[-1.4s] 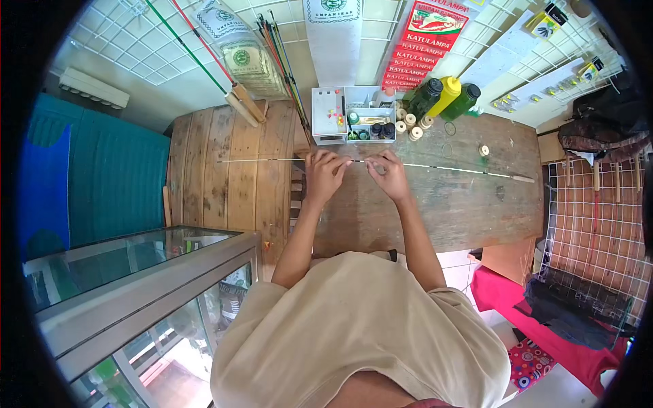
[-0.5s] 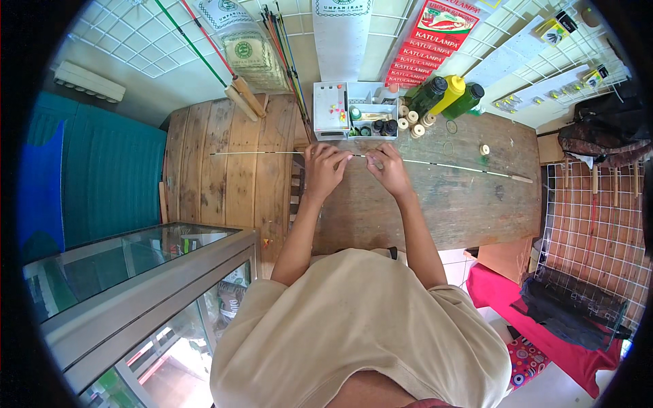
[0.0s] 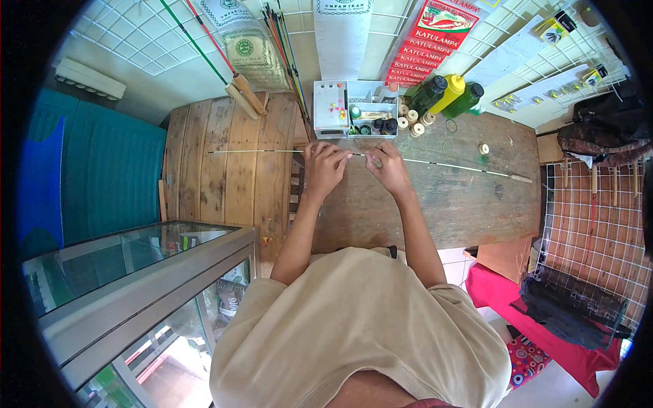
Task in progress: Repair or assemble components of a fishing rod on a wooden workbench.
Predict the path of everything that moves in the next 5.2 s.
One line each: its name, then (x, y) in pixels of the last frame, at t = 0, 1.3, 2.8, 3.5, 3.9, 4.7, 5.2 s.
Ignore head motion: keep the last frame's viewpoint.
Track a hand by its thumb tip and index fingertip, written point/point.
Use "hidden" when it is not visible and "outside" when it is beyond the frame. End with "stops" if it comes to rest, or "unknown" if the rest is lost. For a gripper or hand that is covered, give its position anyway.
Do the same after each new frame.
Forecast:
thin pale fishing rod: (360, 155) (362, 159) (392, 160) (390, 160) (390, 161) (388, 161) (397, 162)
left hand: (347, 157)/(348, 154) (333, 155)/(332, 151) (297, 160)/(296, 156) (304, 159)/(306, 155) (305, 158)/(307, 154) (303, 158)/(305, 151) (313, 161)/(313, 157)
right hand: (368, 160)/(369, 152) (370, 163)/(368, 158) (357, 156)/(358, 153) (330, 160)/(328, 155) (330, 160)/(327, 156) (325, 160)/(322, 155) (331, 162)/(330, 156)

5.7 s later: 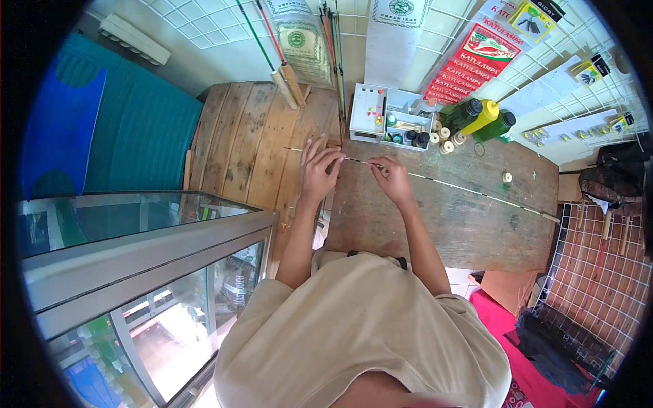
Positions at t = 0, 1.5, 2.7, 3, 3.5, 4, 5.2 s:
left hand: (340, 159)/(342, 156) (307, 147)/(302, 137) (306, 150)/(304, 144) (301, 151)/(302, 146) (299, 152)/(301, 145) (300, 152)/(301, 145) (273, 140)/(273, 139)
right hand: (371, 168)/(370, 162) (354, 156)/(352, 151) (318, 151)/(316, 146) (316, 150)/(315, 145) (316, 152)/(313, 146) (315, 152)/(314, 145) (325, 156)/(324, 151)

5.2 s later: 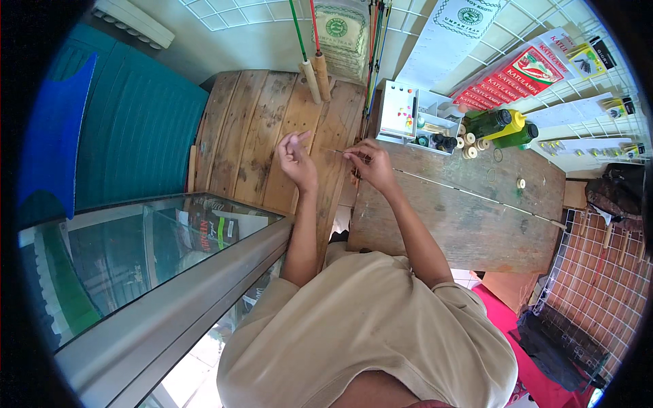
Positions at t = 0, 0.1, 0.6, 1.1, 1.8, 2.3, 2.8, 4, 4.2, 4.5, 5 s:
left hand: (294, 138)/(292, 136) (306, 136)/(301, 132) (330, 144)/(328, 143) (316, 140)/(317, 137) (318, 143)/(318, 140) (323, 141)/(322, 136) (340, 148)/(341, 142) (359, 145)/(358, 139) (362, 144)/(363, 139) stops
right hand: (348, 156)/(347, 151) (350, 155)/(349, 150) (350, 154)/(350, 148) (341, 155)/(340, 149) (339, 158)/(337, 147) (346, 160)/(346, 149) (352, 144)/(354, 129) (363, 149)/(363, 142) (401, 139)/(402, 132) (408, 133)/(412, 126) (406, 131)/(409, 126)

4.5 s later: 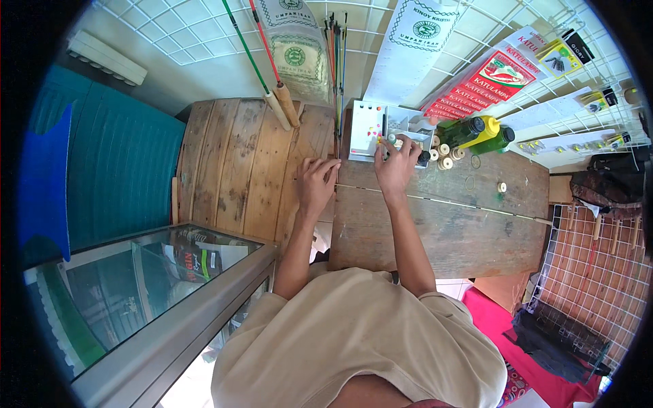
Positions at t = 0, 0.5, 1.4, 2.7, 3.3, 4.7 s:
small yellow bead: hidden hidden (365, 147) (344, 160) (337, 162) (335, 162)
right hand: (381, 150)/(384, 143) (379, 147)/(381, 142) (365, 148)/(364, 145) (348, 164)/(345, 156) (341, 166)/(338, 158) (341, 167)/(338, 160)

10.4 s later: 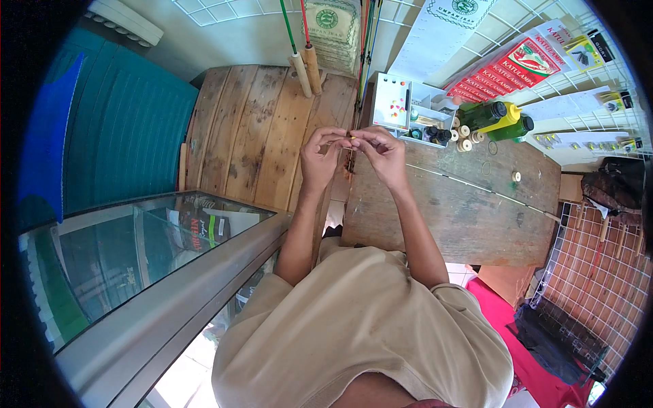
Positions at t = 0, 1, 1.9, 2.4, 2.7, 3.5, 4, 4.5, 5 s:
small yellow bead: (351, 138) (353, 144) (350, 138) (344, 130) (336, 129) (311, 130) (312, 133) (314, 136) (316, 140)
left hand: (341, 142)/(340, 132) (345, 145)/(351, 139) (341, 133)/(340, 133) (321, 126)/(321, 125) (302, 123)/(303, 122) (295, 123)/(293, 122) (324, 123)/(322, 119) (328, 123)/(325, 120) (336, 129)/(324, 114)
right hand: (357, 142)/(353, 134) (358, 146)/(358, 132) (356, 144)/(355, 136) (346, 134)/(342, 125) (336, 132)/(333, 124) (323, 132)/(314, 120) (326, 130)/(321, 117) (332, 127)/(327, 117) (342, 122)/(341, 116)

